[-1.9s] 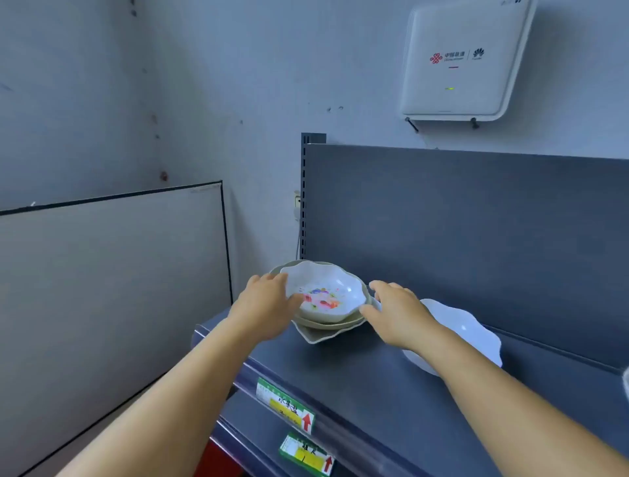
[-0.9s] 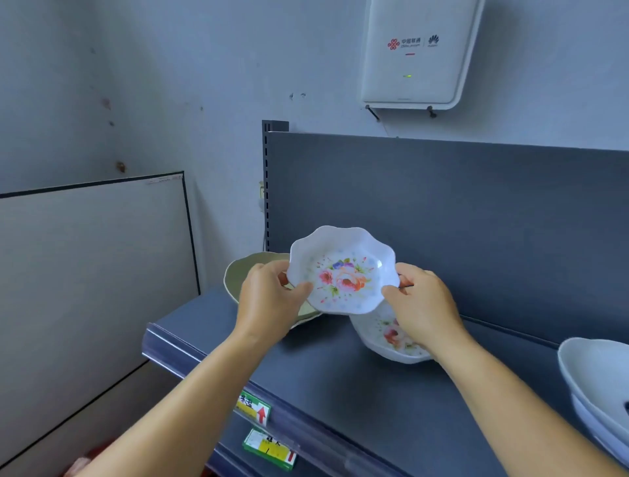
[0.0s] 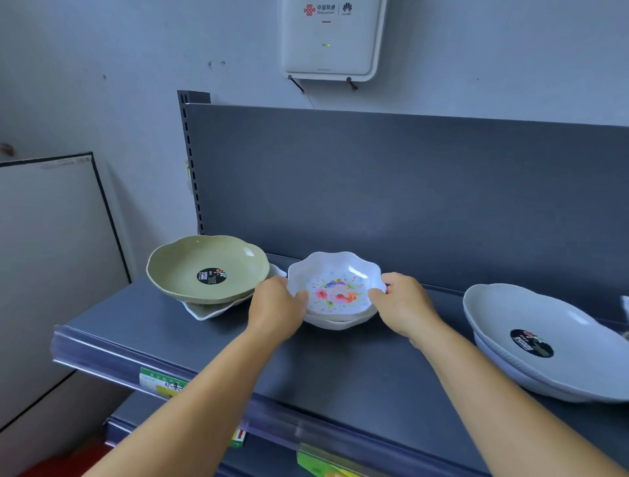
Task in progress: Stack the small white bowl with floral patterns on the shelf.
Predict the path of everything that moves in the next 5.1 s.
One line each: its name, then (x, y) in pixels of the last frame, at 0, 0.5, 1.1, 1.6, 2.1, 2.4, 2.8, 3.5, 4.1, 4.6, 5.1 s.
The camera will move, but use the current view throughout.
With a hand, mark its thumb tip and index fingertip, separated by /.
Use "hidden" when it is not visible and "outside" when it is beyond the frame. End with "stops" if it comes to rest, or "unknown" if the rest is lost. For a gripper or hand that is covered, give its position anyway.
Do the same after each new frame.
small white scalloped floral bowl: (335, 285) (337, 305) (341, 315) stops
light green round plate: (208, 268) (208, 268) (208, 268) (208, 268) (208, 260) (232, 250) (339, 276) (590, 312) (568, 339) (561, 337) (528, 314)
pale grey round plate: (545, 339) (545, 339) (545, 339) (545, 339) (545, 339) (545, 339) (545, 339) (545, 339) (545, 339) (555, 382) (523, 371)
left hand: (299, 289)/(291, 300) (293, 302)/(281, 315) (268, 284)/(261, 289) (171, 272)/(152, 274) (157, 274)/(158, 275) (171, 272)/(168, 280) (276, 295)/(285, 288) (493, 312)/(479, 315) (476, 316)/(475, 321) (482, 328)/(487, 333) (461, 322)/(455, 316)
right hand: (377, 290)/(389, 296) (391, 311)/(407, 308) (347, 296)/(354, 281) (263, 267)/(269, 263) (262, 265)/(268, 266) (291, 257)/(293, 250) (409, 300)/(404, 291) outside outside outside/(628, 398) (599, 356)/(583, 350)

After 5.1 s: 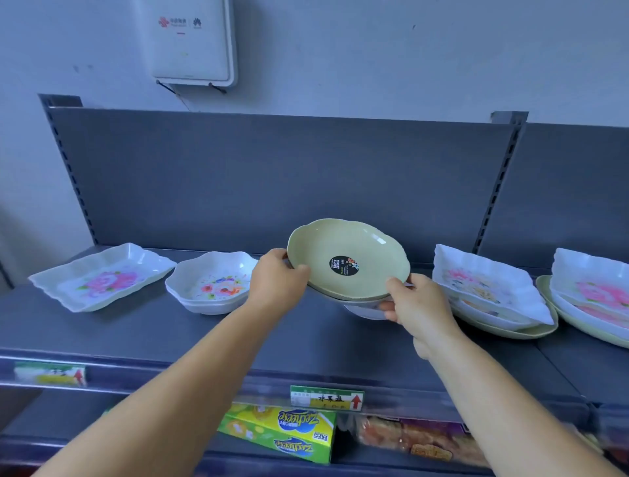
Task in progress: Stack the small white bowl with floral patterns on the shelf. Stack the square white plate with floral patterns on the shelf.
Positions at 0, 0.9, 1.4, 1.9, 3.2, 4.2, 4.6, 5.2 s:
light green round plate: (348, 259) (295, 313) (296, 319) (299, 320) (326, 303) stops
pale grey round plate: (346, 300) (295, 359) (295, 365) (299, 366) (315, 339) stops
small white bowl with pink and orange flowers: (366, 311) (366, 311) (366, 311) (379, 283) (238, 253) (219, 272) stops
left hand: (299, 272)/(302, 270) (237, 333)/(241, 344) (239, 326)/(248, 333) (236, 320)/(250, 329) (186, 268)/(184, 279) (162, 278)/(157, 280) (181, 275)/(151, 283) (124, 279)/(113, 278)
right hand: (389, 279)/(387, 279) (346, 328)/(340, 326) (385, 312)/(382, 319) (402, 298)/(396, 313) (284, 262)/(278, 267) (258, 271)/(262, 271) (252, 278)/(262, 278) (188, 277)/(200, 265)

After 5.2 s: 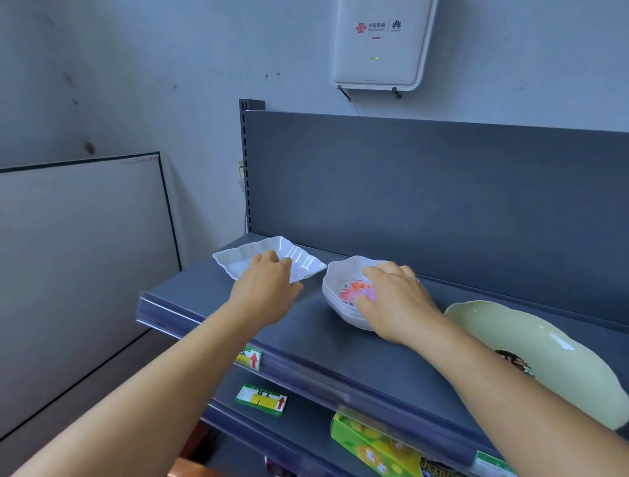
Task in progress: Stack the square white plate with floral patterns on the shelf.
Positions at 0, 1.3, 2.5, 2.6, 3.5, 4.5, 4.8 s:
square white plate with pink roses: (267, 258) (256, 268) outside outside outside outside outside
left hand: (296, 275)/(283, 271) (199, 273)/(192, 285) outside outside outside outside outside
right hand: (359, 288)/(364, 276) (294, 283)/(299, 272) outside outside outside outside outside

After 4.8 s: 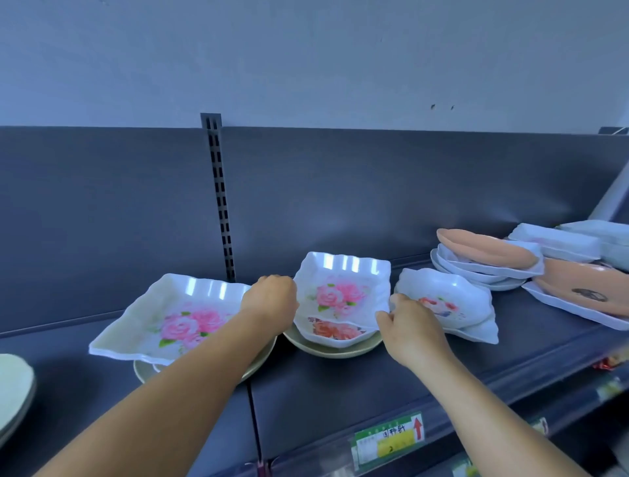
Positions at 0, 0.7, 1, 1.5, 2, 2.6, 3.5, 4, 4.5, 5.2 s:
square white plate with pink roses: (179, 323) (179, 323) (179, 323) (179, 323) hidden hidden outside outside hidden hidden
square white plate with pink roses: (342, 290) (297, 275) (215, 293) (181, 323) (180, 326) (153, 324) (58, 423) outside (9, 433) (32, 423)
left hand: (285, 296)/(275, 299) (214, 278)/(217, 272) (119, 299)/(114, 299) (77, 328)/(76, 329) (104, 328)/(96, 346) (36, 356)/(60, 351) outside outside outside outside/(4, 412)
right hand: (387, 309)/(396, 322) (354, 307)/(355, 313) (277, 323)/(280, 331) (239, 343)/(247, 345) (240, 344)/(240, 359) (233, 346)/(236, 344) (166, 395)/(187, 385) (115, 476)/(127, 476) (111, 438)/(96, 472) (142, 414)/(158, 386)

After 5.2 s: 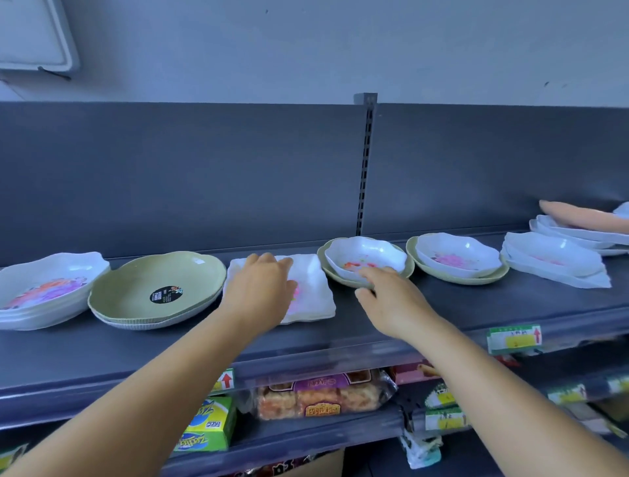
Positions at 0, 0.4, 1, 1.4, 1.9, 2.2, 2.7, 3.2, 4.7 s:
small white scalloped floral bowl: (365, 258) (365, 258) (401, 236) (461, 227) (489, 226) (484, 237) (470, 241) (470, 245) (472, 269)
small white scalloped floral bowl: (552, 255) (552, 255) (552, 255) (552, 255) (552, 255) (552, 255) (552, 255) (550, 254) (462, 246)
left hand: (288, 274)/(280, 274) (342, 254)/(332, 264) (332, 256)/(334, 254) (397, 240)/(392, 248) (420, 235)/(422, 235) (416, 238)/(422, 236) (415, 236)/(417, 238) (419, 240)/(420, 240) (428, 234)/(426, 248)
right hand: (362, 284)/(357, 276) (415, 260)/(409, 254) (417, 246)/(428, 249) (485, 238)/(498, 243) (515, 243)/(531, 244) (511, 251)/(525, 254) (509, 254)/(522, 261) (589, 259)/(600, 262) (519, 247)/(519, 247)

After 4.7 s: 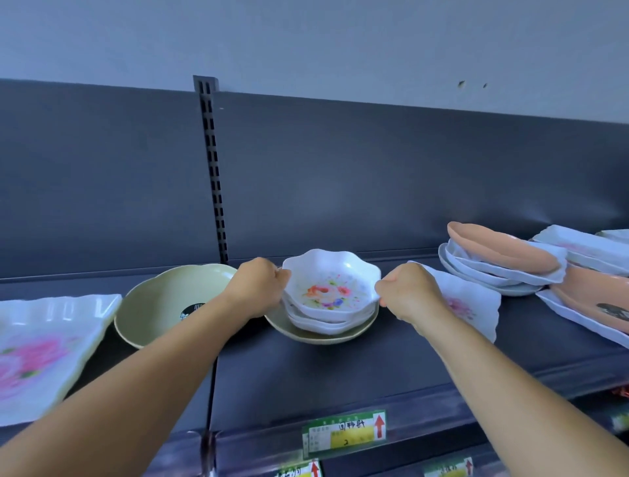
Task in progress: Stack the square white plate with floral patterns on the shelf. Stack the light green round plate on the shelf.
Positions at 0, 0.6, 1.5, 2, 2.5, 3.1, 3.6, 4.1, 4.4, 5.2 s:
small white scalloped floral bowl: (329, 318) (330, 323) (101, 341) outside outside outside hidden hidden hidden hidden
small white scalloped floral bowl: (330, 283) (328, 287) (103, 272) outside outside outside outside outside stops
left hand: (280, 268)/(269, 290) (270, 289)/(272, 290) outside outside outside outside outside outside outside outside
right hand: (390, 291)/(388, 291) (380, 297)/(394, 297) (172, 272)/(175, 293) outside outside outside outside outside outside (54, 370)/(49, 392)

